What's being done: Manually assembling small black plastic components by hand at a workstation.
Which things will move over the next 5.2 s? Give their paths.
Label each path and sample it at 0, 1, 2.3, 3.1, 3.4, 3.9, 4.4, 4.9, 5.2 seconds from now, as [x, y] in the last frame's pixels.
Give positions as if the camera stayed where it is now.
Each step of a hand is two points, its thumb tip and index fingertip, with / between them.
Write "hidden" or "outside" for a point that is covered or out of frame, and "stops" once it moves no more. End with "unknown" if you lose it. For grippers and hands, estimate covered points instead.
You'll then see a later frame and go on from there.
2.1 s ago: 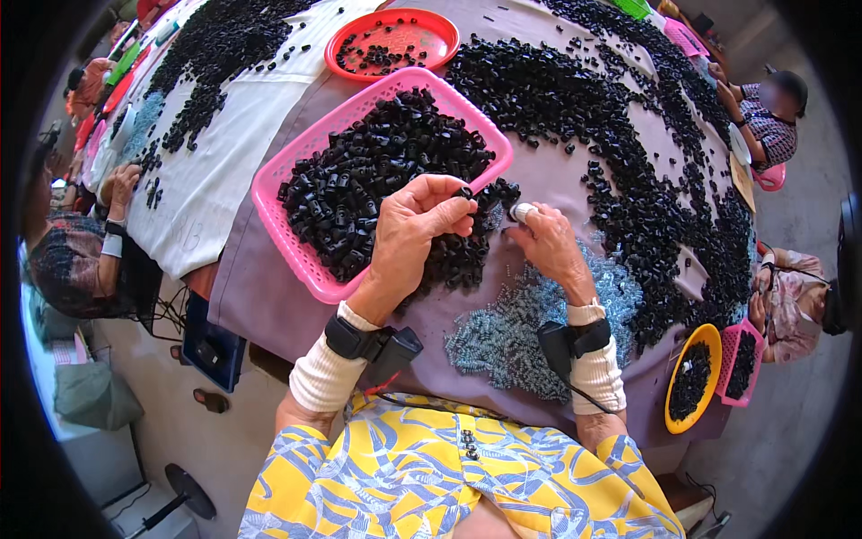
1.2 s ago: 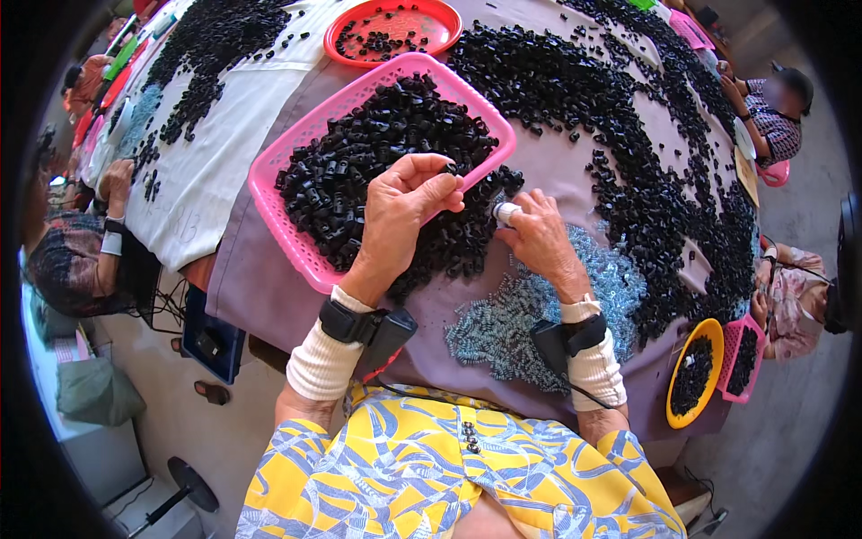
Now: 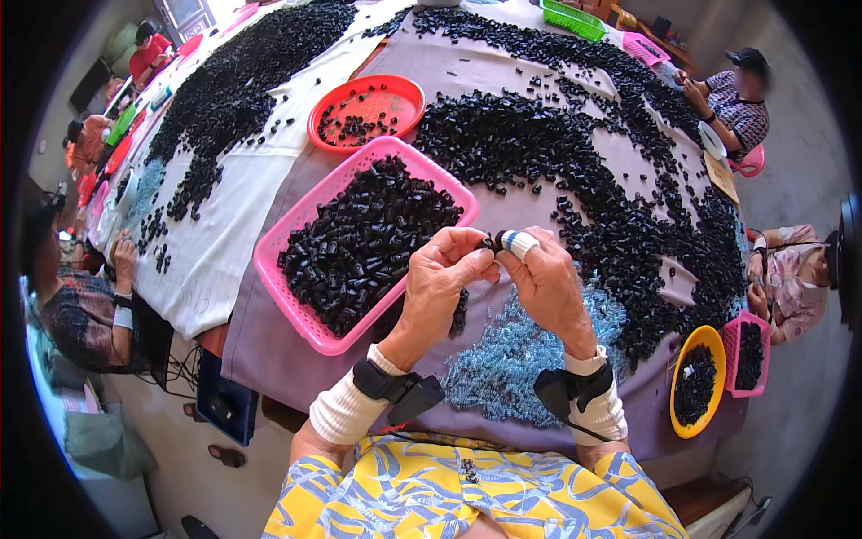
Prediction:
small black plastic socket piece: [488, 244] [483, 243] [484, 248] [480, 255] [481, 256] [483, 261] [484, 268] [486, 259] [481, 253]
small black plastic cap: [498, 243] [495, 238] [493, 245] [489, 253] [489, 253] [491, 260] [491, 268] [493, 257] [484, 248]
left hand: [483, 250]/[485, 240] [486, 251]/[489, 234] [484, 258]/[487, 238] [476, 266]/[479, 245] [476, 267]/[481, 247] [475, 273]/[482, 253] [473, 279]/[484, 259] [481, 270]/[487, 255] [475, 260]/[482, 250]
right hand: [505, 254]/[508, 250] [502, 246]/[508, 238] [498, 254]/[505, 246] [500, 265]/[503, 256] [500, 263]/[505, 255] [501, 271]/[506, 262] [503, 283]/[505, 271] [499, 270]/[504, 262] [484, 270]/[496, 251]

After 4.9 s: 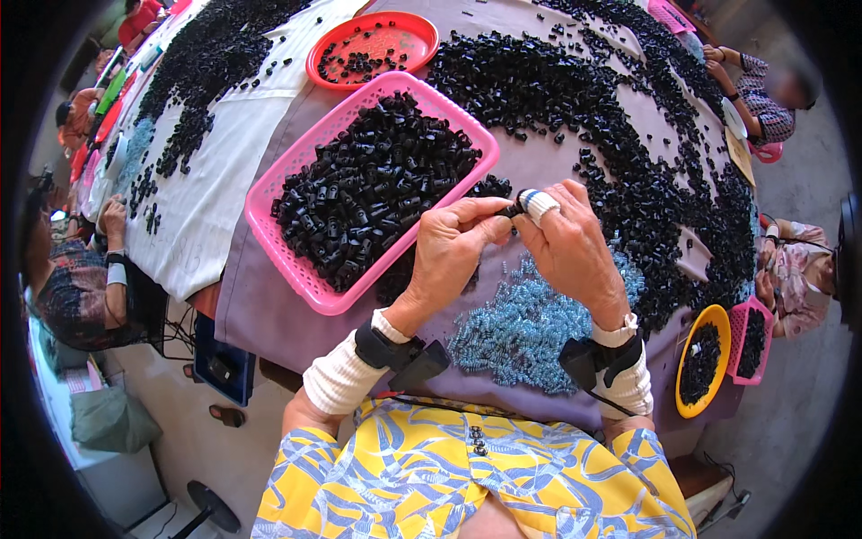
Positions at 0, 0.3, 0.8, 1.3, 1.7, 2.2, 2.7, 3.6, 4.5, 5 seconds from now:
small black plastic socket piece: [509, 210] [504, 203] [508, 214] [510, 223] [513, 229] [397, 162] hidden hidden hidden hidden
small black plastic cap: [517, 209] [508, 198] [512, 209] [515, 217] [518, 223] [403, 162] hidden hidden hidden hidden
left hand: [502, 223]/[509, 206] [498, 212]/[504, 200] [491, 208]/[507, 208] [481, 202]/[504, 231] [490, 210]/[510, 235] [382, 165]/[413, 166] [432, 196]/[450, 199] [488, 229]/[494, 231] [484, 239]/[490, 227] [490, 247]/[495, 233]
right hand: [523, 224]/[530, 215] [507, 223]/[522, 203] [502, 227]/[521, 213] [504, 229]/[524, 223] [505, 234]/[528, 234] [532, 213]/[544, 201] [516, 202]/[519, 200] [500, 243]/[513, 228] [510, 236]/[517, 228] [509, 241]/[517, 234]

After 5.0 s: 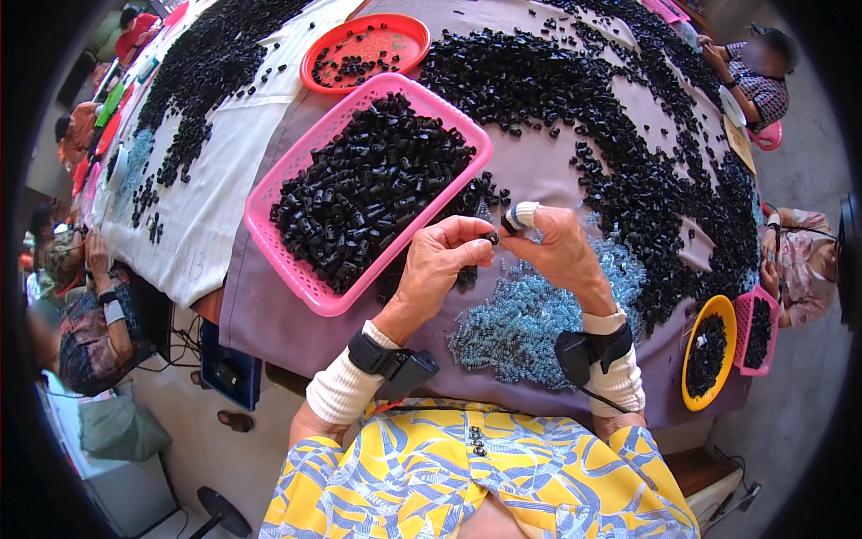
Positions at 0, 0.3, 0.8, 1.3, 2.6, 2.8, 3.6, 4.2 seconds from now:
small black plastic socket piece: [490, 239] [491, 239] [484, 221] [481, 220] [489, 194] [490, 194] [498, 195] [499, 202]
small black plastic cap: [510, 224] [510, 224] [510, 224] [512, 218] [501, 193] [504, 195] [505, 191] [506, 199]
left hand: [485, 243]/[490, 229] [491, 246]/[494, 230] [485, 234]/[487, 217] [476, 229]/[478, 215] [496, 204]/[492, 191] [493, 203]/[489, 189] [501, 208]/[499, 188] [490, 214]/[497, 189]
right hand: [504, 236]/[512, 229] [506, 238]/[508, 228] [513, 210]/[516, 203] [513, 222]/[516, 215] [513, 204]/[519, 204] [513, 204]/[519, 200] [510, 201]/[521, 190] [512, 210]/[520, 199]

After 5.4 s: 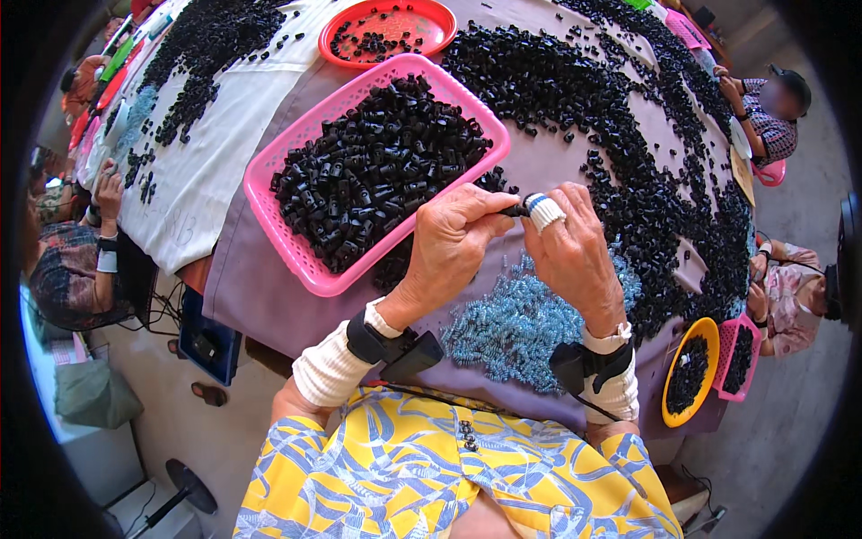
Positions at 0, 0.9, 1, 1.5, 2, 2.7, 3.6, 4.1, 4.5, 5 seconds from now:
small black plastic socket piece: [512, 210] [505, 218] [507, 217] [510, 217] [508, 215] [512, 210] [519, 223] [523, 227] [416, 151] hidden
small black plastic cap: [521, 210] [513, 218] [514, 214] [515, 209] [512, 207] [517, 202] [523, 216] [525, 220] [422, 149] hidden
left hand: [498, 223]/[512, 198] [497, 230]/[507, 213] [499, 228]/[506, 212] [494, 205]/[510, 219] [494, 210]/[510, 216] [503, 209]/[511, 214] [506, 214]/[515, 223] [511, 218]/[519, 228] [408, 157]/[432, 161] [411, 168]/[431, 167]
right hand: [528, 227]/[537, 217] [515, 237]/[523, 225] [511, 236]/[524, 221] [504, 224]/[526, 219] [502, 240]/[522, 224] [511, 234]/[529, 213] [511, 230]/[529, 221] [505, 229]/[528, 216] [521, 221]/[534, 213] [520, 205]/[521, 200]

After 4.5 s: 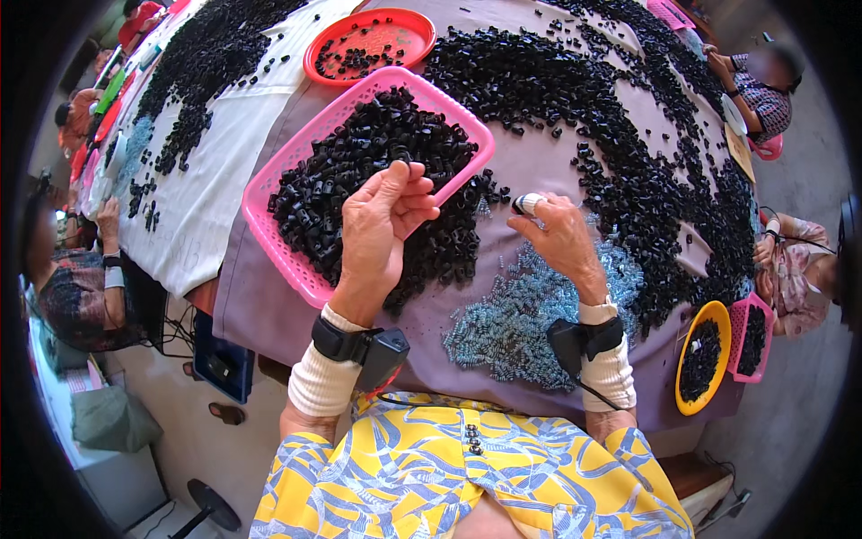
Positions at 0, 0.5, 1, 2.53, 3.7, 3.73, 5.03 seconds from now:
small black plastic socket piece: hidden hidden hidden hidden [491, 218] [493, 218] [485, 186]
left hand: [392, 168]/[417, 169] [396, 179]/[417, 176] [404, 183]/[418, 177] [474, 216]/[480, 211] [477, 219]/[487, 205] [478, 219]/[489, 204] [473, 191]/[484, 174]
right hand: [513, 220]/[526, 211] [513, 204]/[514, 199] [488, 229]/[491, 198] [508, 230]/[516, 218] [511, 228]/[518, 223] [513, 221]/[519, 214] [541, 190]/[540, 176]

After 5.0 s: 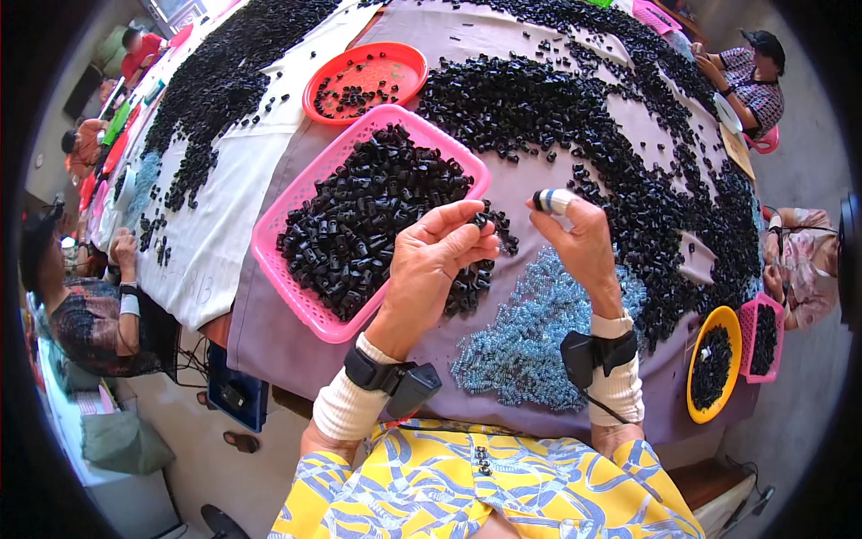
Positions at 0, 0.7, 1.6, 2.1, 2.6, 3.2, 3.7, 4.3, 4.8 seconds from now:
small black plastic socket piece: [480, 220] [469, 230] [489, 228] [485, 232] [483, 239] [483, 223] stops
small black plastic cap: hidden [515, 250] [500, 228] [495, 234] [492, 240] [494, 217] [491, 219] stops
left hand: [468, 225]/[478, 208] [457, 234]/[467, 221] [485, 234]/[489, 220] [482, 238]/[485, 225] [483, 244]/[484, 231] [479, 231]/[486, 213] [481, 233]/[484, 214] [480, 238]/[485, 216] [477, 240]/[481, 220]
right hand: [536, 217]/[534, 204] [522, 253]/[520, 247] [504, 241]/[509, 230] [502, 244]/[510, 241] [500, 253]/[508, 249] [505, 224]/[509, 214] [497, 225]/[503, 215] [495, 233]/[502, 231] [496, 235]/[503, 228]

